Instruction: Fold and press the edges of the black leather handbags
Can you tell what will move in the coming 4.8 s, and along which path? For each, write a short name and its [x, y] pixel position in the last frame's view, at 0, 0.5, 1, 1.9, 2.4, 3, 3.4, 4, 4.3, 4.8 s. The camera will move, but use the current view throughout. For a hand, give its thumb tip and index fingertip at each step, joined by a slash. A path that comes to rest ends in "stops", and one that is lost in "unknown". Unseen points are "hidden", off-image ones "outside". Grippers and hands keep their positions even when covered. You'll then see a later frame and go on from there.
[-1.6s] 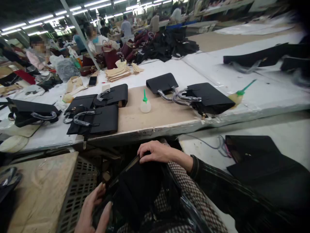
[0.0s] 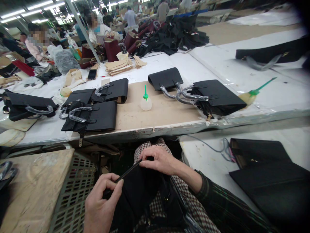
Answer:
black leather handbag: [143, 194] [141, 195] [141, 197] [144, 198] [147, 191] [156, 202] [166, 196] [171, 192] [173, 192] [172, 197]
left hand: [120, 182]/[116, 194] [122, 179]/[115, 172] [122, 184]/[116, 178] [140, 167]/[139, 169] [145, 167]/[139, 167] [129, 177]/[135, 173] [158, 171]/[158, 166] [163, 170]/[156, 174] [165, 177]/[161, 179] [175, 176]/[177, 179]
right hand: [141, 164]/[143, 165] [143, 162]/[146, 165] [143, 164]/[145, 168] [144, 164]/[145, 159] [173, 209]/[169, 163] [192, 205]/[189, 196] [197, 206]/[188, 193] [202, 186]/[186, 181] [197, 187]/[186, 178] [196, 191]/[184, 180]

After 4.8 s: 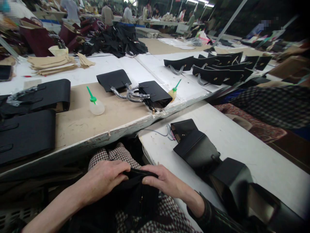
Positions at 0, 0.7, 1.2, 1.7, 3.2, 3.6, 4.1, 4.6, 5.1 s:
black leather handbag: [125, 199] [126, 194] [127, 191] [126, 188] [126, 191] [126, 188] [124, 187] [123, 186] [121, 192]
left hand: [127, 175]/[130, 177] [120, 172]/[117, 173] [118, 175]/[116, 180] [121, 162]/[115, 168] [121, 165]/[117, 169] [121, 164]/[116, 169] [116, 161]/[107, 167] [115, 161]/[107, 166] [114, 169]/[115, 153]
right hand: [144, 181]/[136, 175] [144, 176]/[137, 175] [144, 172]/[136, 170] [145, 170]/[137, 170] [139, 174]/[140, 178] [138, 173]/[141, 177] [139, 172]/[139, 177] [139, 172]/[139, 177] [118, 166]/[111, 159]

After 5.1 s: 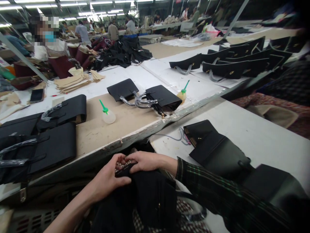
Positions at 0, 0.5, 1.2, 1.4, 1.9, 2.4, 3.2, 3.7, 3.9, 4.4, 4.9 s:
black leather handbag: [136, 201] [132, 223] [133, 220] [131, 221] [132, 223] [130, 222] [126, 225] [127, 224] [128, 223] [128, 224] [127, 220]
left hand: [128, 177]/[127, 160] [109, 221]/[123, 193] [124, 194]/[119, 206] [124, 195]/[122, 200] [119, 193]/[119, 191] [119, 194]/[115, 195] [116, 196]/[115, 191] [116, 193]/[117, 195] [116, 194]/[118, 196] [119, 192]/[117, 198] [120, 188]/[109, 188]
right hand: [131, 174]/[124, 167] [136, 188]/[126, 188] [129, 191]/[126, 190] [128, 190]/[126, 190] [127, 190]/[124, 183] [125, 189]/[119, 187] [121, 186]/[119, 188] [123, 185]/[121, 187] [124, 185]/[121, 187] [125, 188]/[123, 189] [124, 187]/[122, 179]

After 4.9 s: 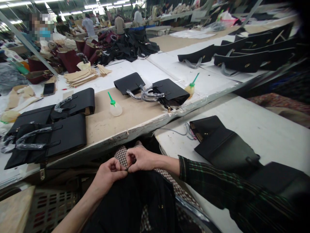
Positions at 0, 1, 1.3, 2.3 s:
black leather handbag: [135, 199] [132, 197] [133, 198] [127, 208]
left hand: [128, 172]/[118, 172] [126, 171]/[126, 175] [128, 170]/[127, 175] [105, 199]/[109, 205]
right hand: [131, 172]/[129, 165] [135, 166]/[130, 170] [132, 169]/[131, 171] [112, 187]/[109, 188]

